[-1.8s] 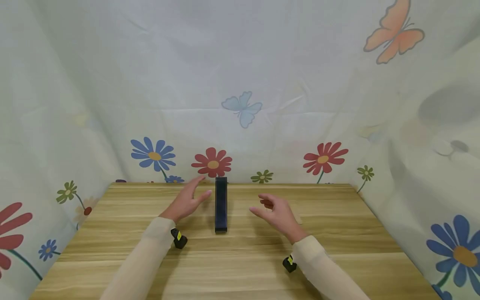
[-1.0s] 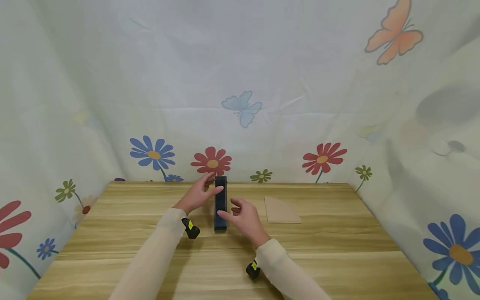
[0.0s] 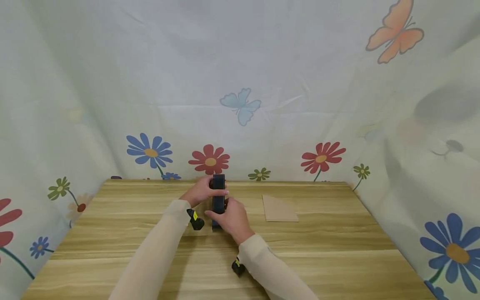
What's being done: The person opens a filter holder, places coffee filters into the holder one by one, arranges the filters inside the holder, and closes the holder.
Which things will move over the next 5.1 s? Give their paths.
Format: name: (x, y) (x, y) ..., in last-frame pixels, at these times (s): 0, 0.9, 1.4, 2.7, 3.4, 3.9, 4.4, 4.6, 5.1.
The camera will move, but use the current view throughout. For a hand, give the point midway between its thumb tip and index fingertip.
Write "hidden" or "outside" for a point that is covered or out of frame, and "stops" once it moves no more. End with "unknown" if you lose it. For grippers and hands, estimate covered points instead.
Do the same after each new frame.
black filter holder with translucent lid: (218, 203) (219, 202) (222, 201) (229, 214) (228, 226) (226, 231) stops
left hand: (231, 186) (231, 187) (232, 186) (227, 206) (226, 222) (225, 227) stops
right hand: (219, 205) (221, 206) (226, 207) (238, 218) (238, 229) (235, 234) stops

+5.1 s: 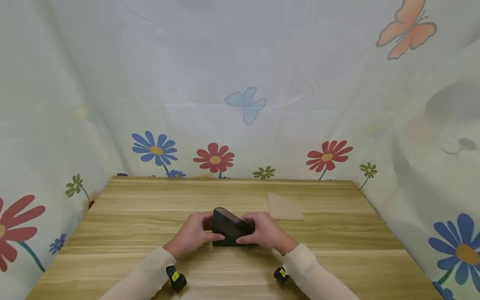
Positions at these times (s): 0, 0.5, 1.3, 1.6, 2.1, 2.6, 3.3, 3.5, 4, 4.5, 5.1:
right hand: (240, 231) (230, 220) (215, 215) (215, 215) (224, 211) (238, 208) (256, 207) (261, 207) (270, 209) (277, 209) (282, 211)

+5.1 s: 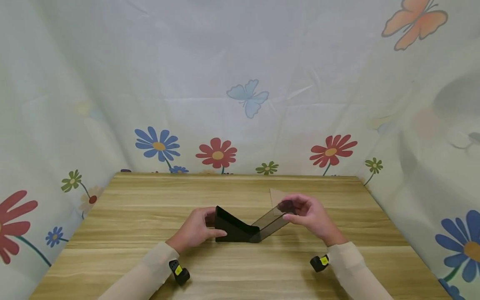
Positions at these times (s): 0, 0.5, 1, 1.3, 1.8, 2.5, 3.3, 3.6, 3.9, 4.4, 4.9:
right hand: (285, 207) (289, 208) (290, 209) (290, 209) (292, 192) (287, 196) stops

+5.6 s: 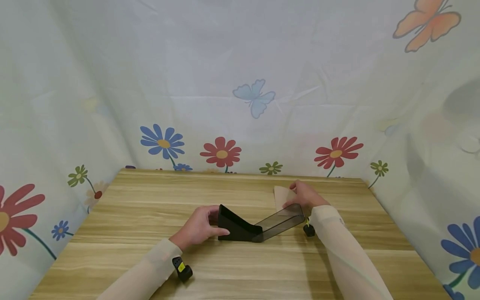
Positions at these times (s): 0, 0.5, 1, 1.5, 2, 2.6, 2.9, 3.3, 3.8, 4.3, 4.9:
brown paper coffee filter: (283, 199) (284, 198) (286, 200) (287, 199) (284, 195) (284, 188) (284, 186) (284, 184) (269, 187) (258, 198) (248, 210)
right hand: (289, 196) (290, 199) (293, 197) (295, 193) (291, 191) (289, 184) (292, 183) (291, 181) (275, 185) (263, 195) (251, 207)

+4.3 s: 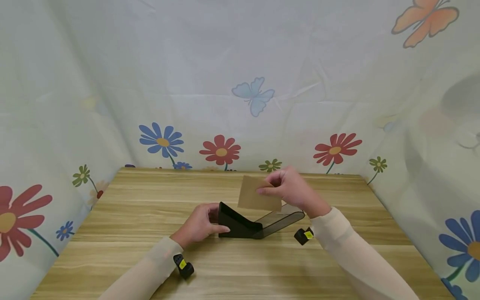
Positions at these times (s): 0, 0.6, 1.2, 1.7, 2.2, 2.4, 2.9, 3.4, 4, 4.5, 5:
brown paper coffee filter: (257, 195) (247, 208) (242, 215) (240, 217) stops
right hand: (262, 193) (251, 204) (246, 212) (245, 216) (244, 218) stops

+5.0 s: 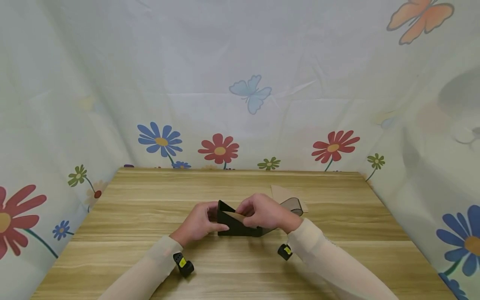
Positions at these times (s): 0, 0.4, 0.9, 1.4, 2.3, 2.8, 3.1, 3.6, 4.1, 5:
right hand: (243, 218) (245, 209) (257, 194) (272, 180) (286, 185) (285, 191) (285, 192) (287, 195) (287, 194) (285, 191)

